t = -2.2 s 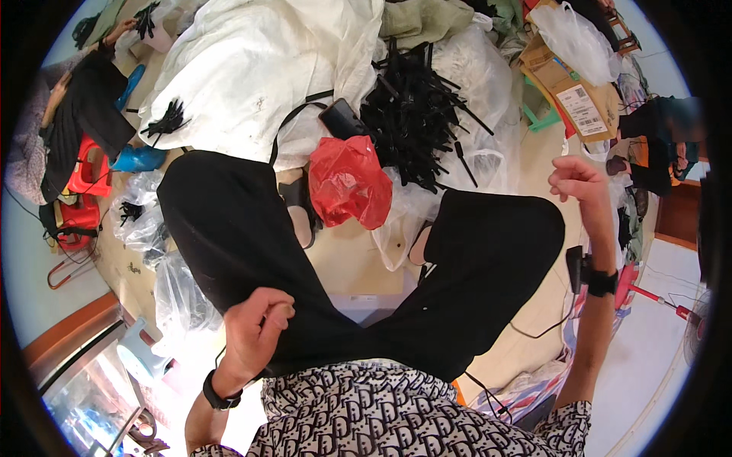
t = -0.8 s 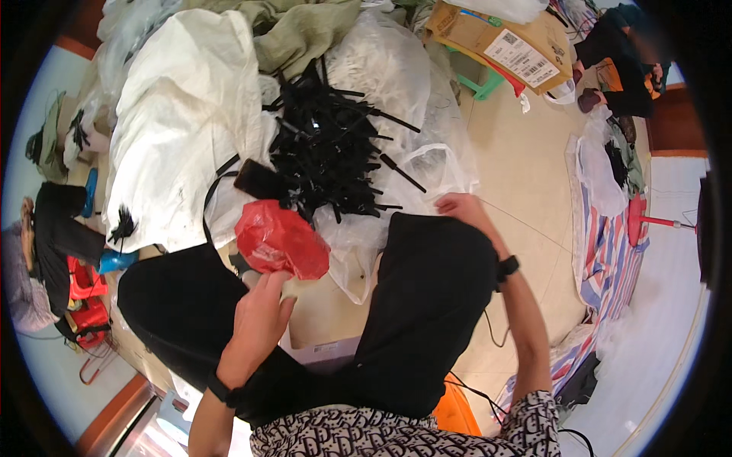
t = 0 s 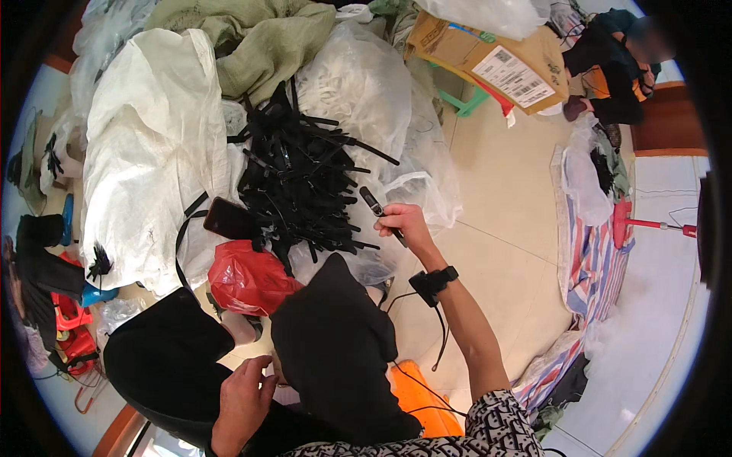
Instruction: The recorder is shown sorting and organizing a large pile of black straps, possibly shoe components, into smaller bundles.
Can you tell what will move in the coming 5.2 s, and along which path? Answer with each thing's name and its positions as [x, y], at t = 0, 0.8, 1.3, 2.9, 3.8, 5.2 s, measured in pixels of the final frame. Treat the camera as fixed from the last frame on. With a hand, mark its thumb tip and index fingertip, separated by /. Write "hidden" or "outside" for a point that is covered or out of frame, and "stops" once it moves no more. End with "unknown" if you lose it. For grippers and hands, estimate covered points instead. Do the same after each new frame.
black buckle strap: [381, 215] [331, 164] hidden hidden hidden hidden
left hand: [274, 380]/[268, 362] [154, 421]/[147, 412] [150, 428]/[149, 418] unknown
right hand: [381, 219]/[381, 220] [334, 168]/[335, 165] [285, 286]/[266, 255] [371, 290]/[362, 283] [317, 158]/[313, 144] [321, 199]/[315, 189]

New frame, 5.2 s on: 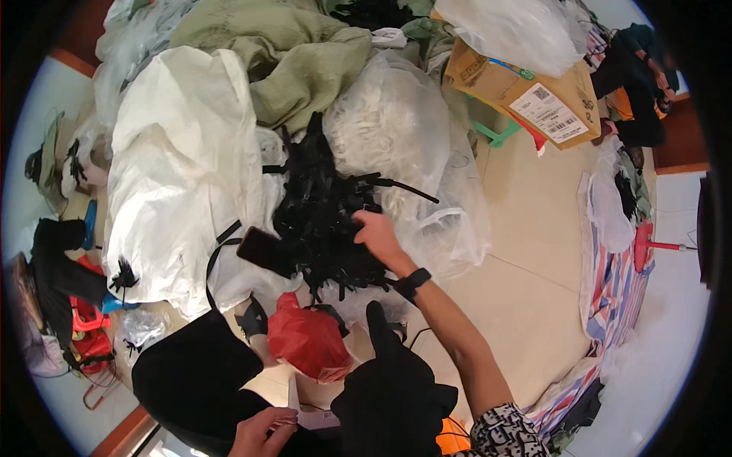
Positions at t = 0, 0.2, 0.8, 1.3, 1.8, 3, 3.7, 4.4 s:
black buckle strap: [361, 217] [380, 208] [350, 235] [352, 242] [325, 253] [333, 257] [341, 272] hidden
black buckle strap: hidden hidden hidden hidden hidden [367, 253] [356, 281] [389, 253]
left hand: [288, 427]/[290, 418] [254, 435]/[259, 420] [271, 284]/[278, 279] [315, 259]/[323, 253] [309, 234]/[319, 239] [334, 252]/[337, 254] [346, 259]/[351, 258] [360, 278]/[365, 276]
right hand: [353, 233]/[347, 222] [370, 224]/[368, 214] [343, 249]/[342, 238] [346, 254]/[343, 240] [330, 241]/[327, 237] [369, 258]/[365, 250] [341, 267]/[343, 242] [377, 245]/[382, 238]

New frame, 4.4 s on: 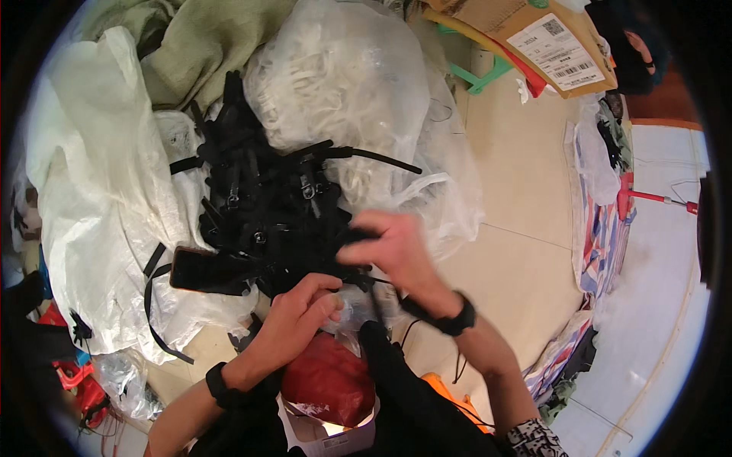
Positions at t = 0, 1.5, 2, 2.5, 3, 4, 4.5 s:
black buckle strap: hidden [297, 298] [399, 253] [422, 200] [422, 200] [422, 200] hidden
black buckle strap: [364, 254] [449, 183] [438, 190] [438, 190] [438, 190] hidden hidden
black buckle strap: hidden hidden hidden hidden [364, 242] [447, 196] hidden
black buckle strap: hidden hidden hidden hidden hidden [296, 246] [323, 201]
left hand: [329, 297]/[336, 289] [314, 286]/[320, 279] [358, 318]/[363, 310] [312, 292]/[317, 289] [301, 273]/[306, 267] [301, 249]/[312, 247] [274, 248]/[279, 241]
right hand: [346, 250]/[351, 238] [442, 189]/[458, 166] [384, 255]/[379, 245] [353, 261]/[357, 227] [336, 254]/[331, 252] [447, 196]/[462, 180] [327, 207]/[325, 200]

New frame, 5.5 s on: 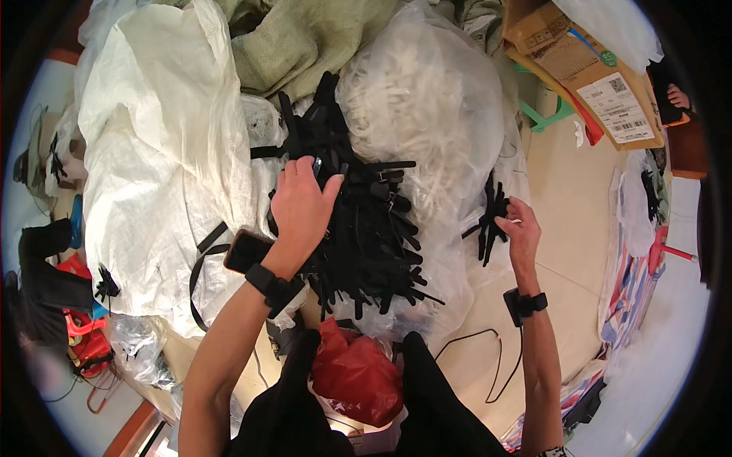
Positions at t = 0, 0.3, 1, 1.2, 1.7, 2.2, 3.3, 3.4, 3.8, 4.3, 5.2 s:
black buckle strap: hidden hidden [347, 181] [357, 175] [359, 216] [494, 250] [508, 253] [520, 246] [487, 225] hidden hidden
black buckle strap: [317, 168] [309, 150] [311, 185] [291, 174] [318, 214] [283, 173] hidden hidden hidden hidden hidden
black buckle strap: hidden hidden hidden hidden hidden [260, 148] [260, 148] [260, 148] [246, 140] [427, 239] hidden
left hand: [333, 174]/[314, 160] [330, 171]/[308, 166] [314, 200]/[320, 200] [293, 191]/[304, 188] [325, 220]/[338, 214] [286, 198]/[297, 193] [333, 186]/[319, 179] [292, 160]/[268, 158] [259, 154]/[270, 157] [423, 272]/[426, 239] [306, 215]/[312, 218]
right hand: [501, 221]/[510, 202] [475, 225]/[483, 193] [351, 194]/[350, 187] [365, 194]/[362, 190] [346, 258]/[349, 246] [483, 241]/[486, 229] [498, 237]/[495, 240] [512, 229]/[511, 228] [479, 247]/[488, 220] [393, 277]/[392, 265] [393, 272]/[391, 247]

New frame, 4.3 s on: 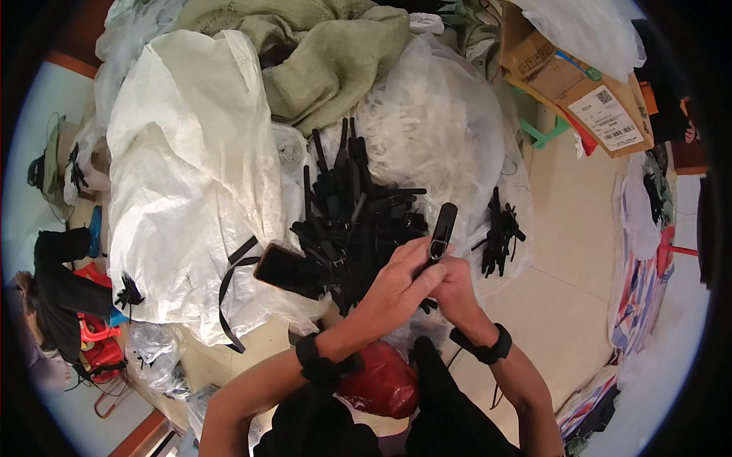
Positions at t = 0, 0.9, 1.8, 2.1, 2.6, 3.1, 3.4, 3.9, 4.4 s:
black buckle strap: hidden [344, 221] [381, 239] [474, 253] [497, 234] hidden hidden hidden hidden
black buckle strap: hidden hidden hidden hidden [389, 206] [386, 261] [510, 242] hidden hidden
black buckle strap: hidden hidden hidden hidden hidden hidden hidden [375, 225] [511, 260]
left hand: [437, 275]/[440, 248] [334, 229]/[340, 232] [365, 232]/[383, 238] [375, 226]/[376, 219] [368, 232]/[372, 208] [391, 270]/[403, 272] [388, 266]/[387, 251] [359, 236]/[360, 220] [416, 295]/[416, 280]
right hand: [412, 282]/[411, 272] [411, 278]/[409, 257] [387, 270]/[387, 251] [463, 260]/[460, 253] [492, 249]/[500, 222] [381, 265]/[372, 255] [504, 238]/[495, 239] [463, 258]/[467, 233] [493, 256]/[491, 261]

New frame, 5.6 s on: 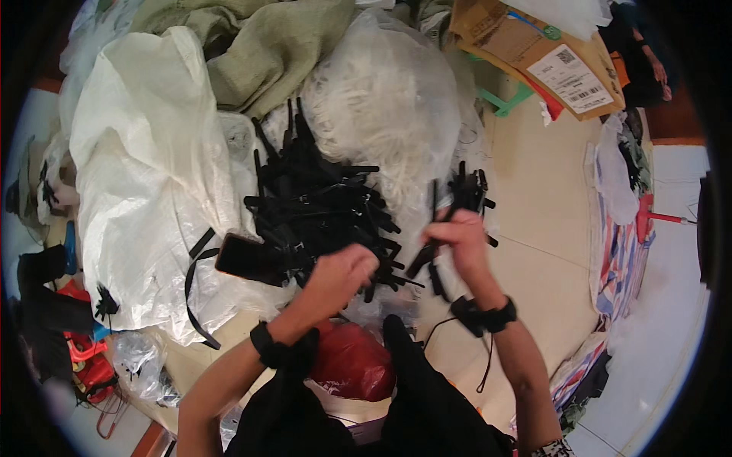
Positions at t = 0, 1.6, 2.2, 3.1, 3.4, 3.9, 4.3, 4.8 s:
black buckle strap: hidden hidden [365, 224] [386, 224] [401, 216] [472, 209] hidden hidden
black buckle strap: hidden hidden hidden [349, 224] [383, 221] [462, 211] hidden hidden
left hand: [369, 262]/[369, 258] [294, 214]/[293, 195] [343, 251]/[350, 251] [332, 244]/[334, 227] [365, 267]/[365, 252] [273, 239]/[274, 236] [317, 206]/[314, 200] [311, 179]/[296, 177]
right hand: [429, 225]/[428, 233] [463, 222]/[469, 205] [349, 249]/[342, 240] [372, 235]/[367, 228] [389, 227]/[380, 227] [459, 222]/[467, 205] [412, 260]/[412, 235] [396, 269]/[393, 247]

